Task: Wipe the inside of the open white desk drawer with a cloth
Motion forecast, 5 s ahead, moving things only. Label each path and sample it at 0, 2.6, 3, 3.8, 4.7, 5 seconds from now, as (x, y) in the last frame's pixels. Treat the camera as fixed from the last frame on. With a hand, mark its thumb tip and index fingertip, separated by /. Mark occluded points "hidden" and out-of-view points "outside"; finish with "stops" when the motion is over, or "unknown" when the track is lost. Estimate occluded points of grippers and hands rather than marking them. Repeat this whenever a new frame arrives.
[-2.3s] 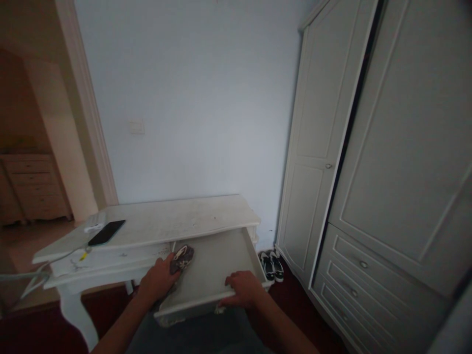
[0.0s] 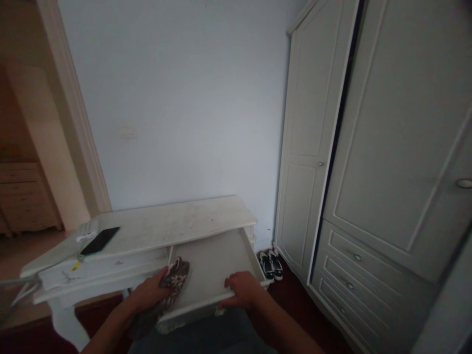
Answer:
brown patterned cloth: (173, 282) hidden (180, 266) (179, 276) (176, 284) (173, 289)

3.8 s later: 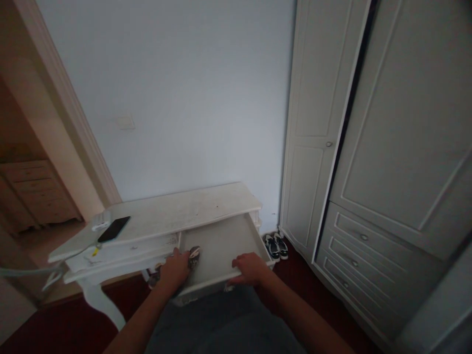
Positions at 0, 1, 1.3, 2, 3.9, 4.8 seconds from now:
brown patterned cloth: (190, 259) (188, 266) (185, 270) (186, 268) hidden (224, 271)

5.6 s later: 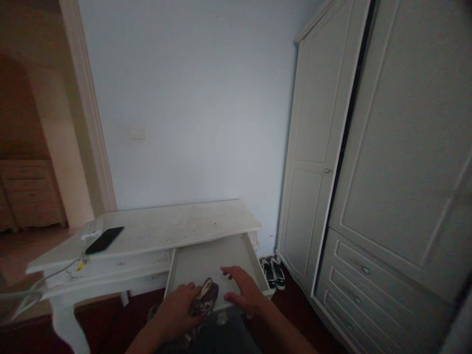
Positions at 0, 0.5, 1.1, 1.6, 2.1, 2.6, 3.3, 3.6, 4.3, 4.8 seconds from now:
brown patterned cloth: (203, 299) (207, 299) (196, 306) (198, 308) (195, 311) (197, 313) (190, 317) (190, 316) (195, 316) (212, 308)
left hand: (203, 316)/(203, 297) (212, 325)/(217, 288) (190, 346)/(195, 305) (191, 337)/(201, 294) (186, 296)/(189, 305) (195, 289)/(188, 305) (186, 289)/(184, 298) (185, 289)/(186, 298) (185, 290)/(187, 294) (189, 292)/(188, 302)
right hand: (221, 302)/(220, 270) (191, 323)/(193, 283) (194, 336)/(199, 293) (197, 335)/(197, 293) (202, 333)/(195, 296) (200, 331)/(199, 291) (185, 339)/(189, 296) (185, 338)/(189, 298) (178, 339)/(186, 303) (205, 317)/(209, 298)

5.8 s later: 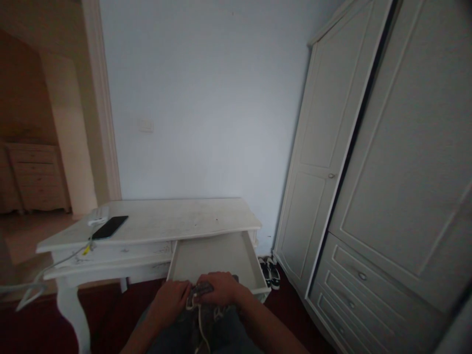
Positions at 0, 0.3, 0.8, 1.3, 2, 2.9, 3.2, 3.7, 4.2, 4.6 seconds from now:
brown patterned cloth: (206, 302) (206, 302) (205, 301) (209, 298) (229, 295) (215, 298) (211, 300) (227, 296) (203, 301) (236, 295)
right hand: (195, 306)/(197, 288) (195, 305)/(198, 288) (193, 305)/(196, 287) (201, 307)/(202, 288) (223, 296)/(224, 285) (209, 306)/(211, 287) (202, 309)/(204, 288) (227, 306)/(220, 287) (197, 320)/(194, 291) (236, 310)/(231, 286)

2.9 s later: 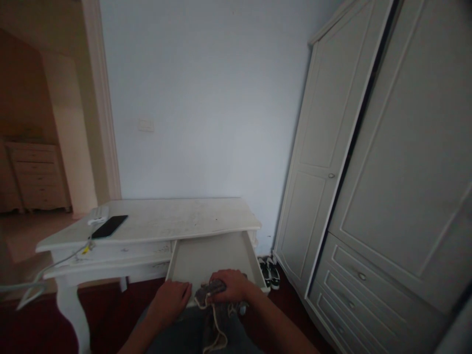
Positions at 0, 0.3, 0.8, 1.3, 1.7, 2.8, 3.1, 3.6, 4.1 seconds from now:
brown patterned cloth: (215, 298) (210, 300) (226, 296) (203, 301) (235, 296) (246, 251) (255, 274) (247, 251) hidden
right hand: (208, 306)/(211, 287) (202, 309)/(203, 288) (227, 306)/(220, 287) (196, 320)/(194, 291) (236, 310)/(231, 286) (249, 245)/(250, 236) (255, 263)/(256, 255) (248, 242)/(249, 233) unknown

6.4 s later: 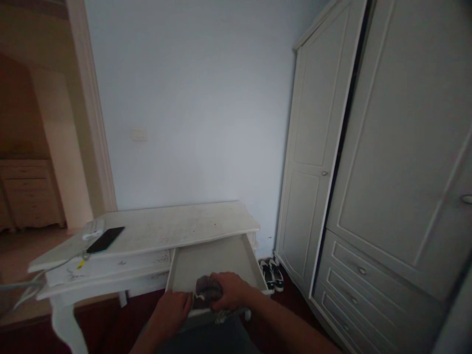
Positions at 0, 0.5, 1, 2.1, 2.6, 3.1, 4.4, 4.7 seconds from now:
brown patterned cloth: (211, 292) (203, 294) (227, 284) hidden (204, 262) hidden (210, 292) hidden
right hand: (212, 312)/(208, 285) (201, 312)/(196, 288) (232, 290)/(224, 270) unknown

